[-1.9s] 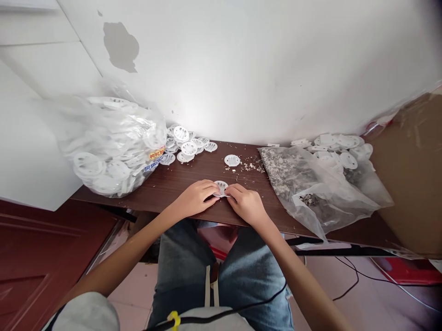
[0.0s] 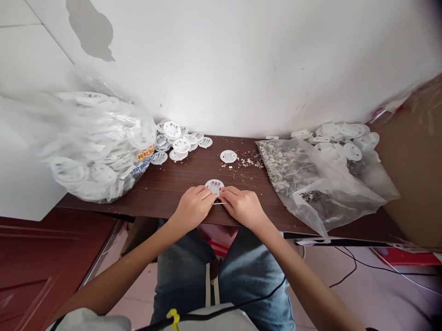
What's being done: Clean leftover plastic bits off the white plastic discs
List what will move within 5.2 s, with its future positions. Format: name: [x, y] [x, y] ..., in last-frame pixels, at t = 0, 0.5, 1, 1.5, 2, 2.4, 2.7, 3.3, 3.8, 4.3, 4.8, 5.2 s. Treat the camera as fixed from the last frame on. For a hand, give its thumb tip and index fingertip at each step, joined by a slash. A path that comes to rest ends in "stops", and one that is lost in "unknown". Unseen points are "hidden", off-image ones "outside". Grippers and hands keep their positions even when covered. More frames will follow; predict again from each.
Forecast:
white plastic disc: [214, 188] [214, 188] [214, 187] [216, 185] [218, 192] [214, 194] [213, 196] stops
thin metal pick tool: [218, 204] [219, 205] [216, 203] [217, 201] [231, 188] [225, 190] [223, 191] stops
left hand: [213, 198]/[212, 204] [213, 198]/[211, 204] [205, 199]/[209, 194] [210, 192]/[217, 191] [221, 193]/[223, 185] [218, 192]/[221, 186] [219, 194]/[221, 191] [220, 194]/[220, 195] [220, 195]/[220, 196] [220, 197]/[221, 194] [219, 198]/[219, 184] [220, 196]/[221, 191]
right hand: [222, 197]/[222, 198] [222, 197]/[223, 199] [222, 198]/[222, 196] [224, 196]/[220, 188] [230, 193]/[226, 186] [227, 193]/[226, 195] [226, 194]/[226, 196] [225, 196]/[226, 198] [225, 198]/[226, 201] [226, 196]/[227, 200] [228, 195]/[223, 192] [226, 197]/[225, 197]

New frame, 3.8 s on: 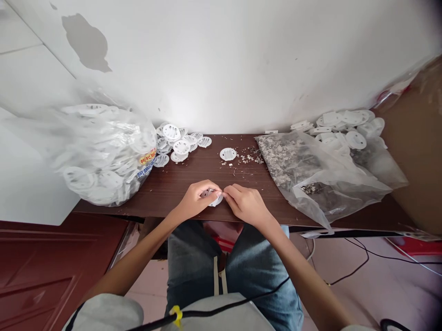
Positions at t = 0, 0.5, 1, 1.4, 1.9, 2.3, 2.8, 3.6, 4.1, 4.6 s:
left hand: [220, 193]/[220, 194] [220, 195]/[221, 192] [219, 196]/[219, 182] [220, 194]/[221, 190] [220, 195]/[220, 193] [220, 196]/[220, 193] [220, 196]/[222, 188] [220, 193]/[221, 194] [220, 193]/[221, 194] [219, 194]/[220, 189]
right hand: [225, 195]/[227, 199] [226, 194]/[228, 198] [228, 193]/[223, 190] [226, 195]/[225, 195] [225, 195]/[230, 200] [225, 195]/[230, 202] [227, 193]/[228, 194] stops

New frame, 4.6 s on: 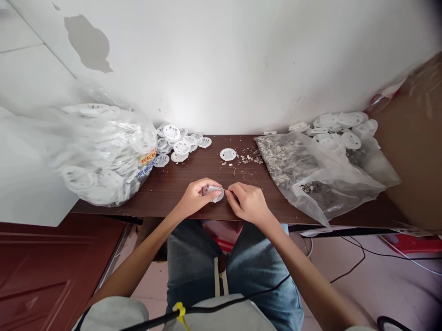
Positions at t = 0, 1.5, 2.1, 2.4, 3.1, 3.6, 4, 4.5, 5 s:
white plastic disc: [214, 193] [214, 195] [219, 191] [218, 190] [218, 188] [218, 183] [211, 174] stops
thin metal pick tool: [224, 190] [223, 191] [232, 190] [227, 196] [222, 202] [220, 195] [211, 186] stops
left hand: [220, 193]/[221, 188] [221, 192]/[221, 190] [220, 193]/[220, 191] [216, 200]/[217, 197] [217, 198]/[220, 199] [214, 195]/[218, 192] [210, 182]/[210, 183] [207, 183]/[212, 184] [206, 184]/[210, 184]
right hand: [229, 193]/[230, 196] [227, 194]/[231, 201] [226, 192]/[223, 192] [230, 196]/[223, 193] [225, 198]/[221, 194] [225, 192]/[221, 191] [218, 178]/[217, 183] [216, 182]/[213, 183] [217, 182]/[215, 184]

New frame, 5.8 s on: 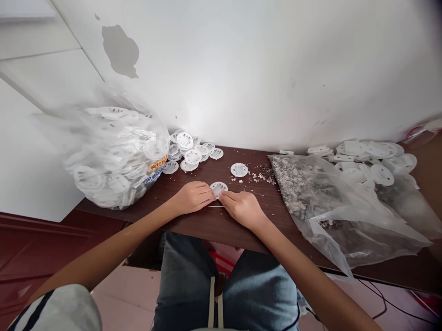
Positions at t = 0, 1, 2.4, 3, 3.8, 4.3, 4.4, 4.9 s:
white plastic disc: [219, 189] [217, 189] [236, 193] [223, 191] [220, 197] stops
thin metal pick tool: [216, 206] [219, 203] [241, 179] [232, 191] [222, 205] stops
left hand: [214, 200]/[217, 202] [212, 196]/[212, 190] [237, 185]/[236, 186] [222, 195]/[224, 185] [216, 208]/[216, 207] [214, 210]/[215, 208] stops
right hand: [225, 198]/[223, 202] [227, 196]/[223, 195] [242, 182]/[243, 188] [232, 192]/[227, 190] [228, 204]/[223, 202] stops

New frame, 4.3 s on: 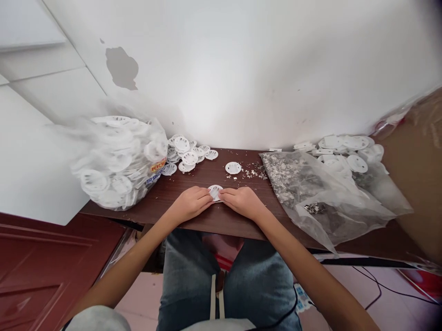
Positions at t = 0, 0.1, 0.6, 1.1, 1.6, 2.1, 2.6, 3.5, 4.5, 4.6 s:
white plastic disc: [215, 193] [215, 193] [216, 192] [215, 193] [215, 193] [215, 187] [226, 153] [229, 160] stops
thin metal pick tool: [218, 202] [218, 202] [218, 201] [218, 203] [219, 204] [223, 191] [238, 157] hidden hidden hidden
left hand: [212, 204]/[213, 203] [211, 204]/[212, 204] [211, 204]/[212, 205] [210, 205]/[213, 205] [210, 206]/[214, 207] [214, 191]/[209, 178] [224, 157]/[225, 154] [226, 162]/[226, 159] stops
right hand: [224, 198]/[221, 199] [224, 199]/[221, 199] [222, 198]/[221, 199] [224, 199]/[222, 201] [221, 205]/[220, 200] [225, 192]/[222, 191] [235, 160]/[239, 157] [233, 167]/[236, 170] stops

